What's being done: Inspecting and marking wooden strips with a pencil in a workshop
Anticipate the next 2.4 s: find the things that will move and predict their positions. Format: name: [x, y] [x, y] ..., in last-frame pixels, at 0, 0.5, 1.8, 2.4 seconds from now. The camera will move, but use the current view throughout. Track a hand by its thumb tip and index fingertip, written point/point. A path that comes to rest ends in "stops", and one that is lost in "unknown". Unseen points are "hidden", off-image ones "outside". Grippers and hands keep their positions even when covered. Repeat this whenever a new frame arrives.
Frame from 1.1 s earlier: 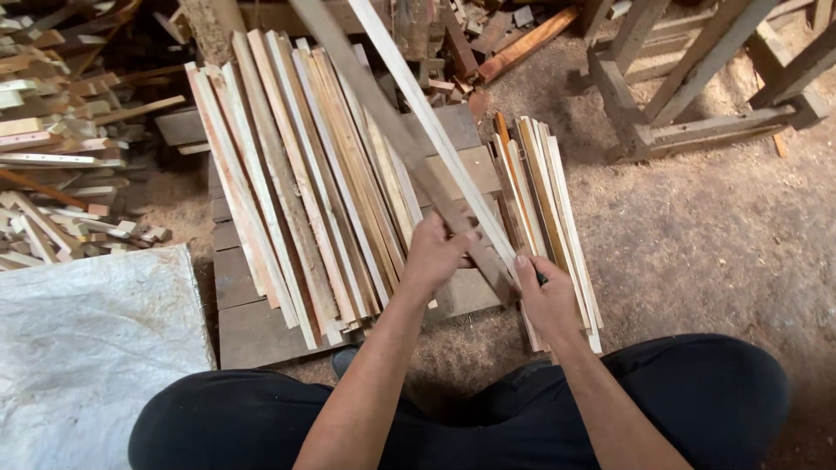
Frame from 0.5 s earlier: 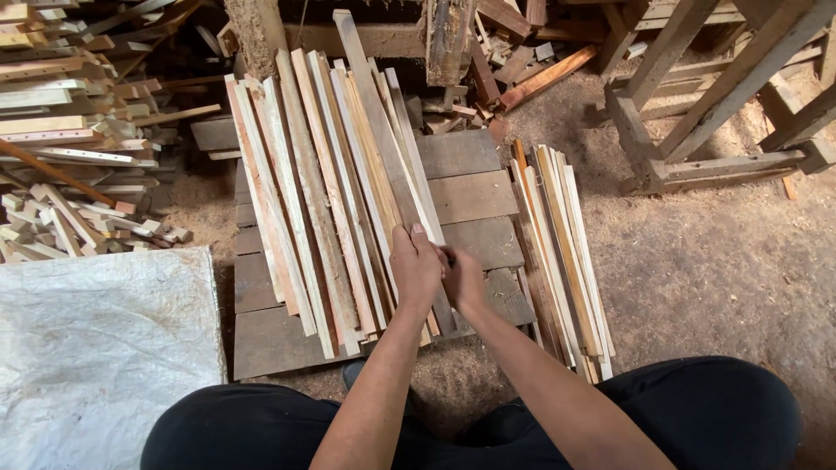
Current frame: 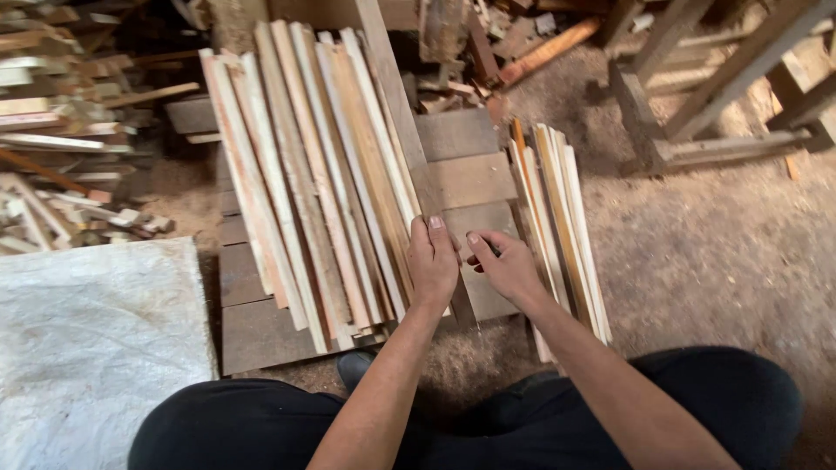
gray-brown wooden strip: [415, 157] [515, 189] [524, 191] [537, 204]
dark pencil: [494, 248] [578, 264] hidden hidden
left hand: [431, 217]/[446, 235] [515, 243]/[515, 246] [529, 243]/[521, 251] [528, 249]/[539, 248]
right hand: [473, 237]/[469, 237] [571, 260]/[571, 257] [546, 278]/[526, 291] [535, 277]/[508, 285]

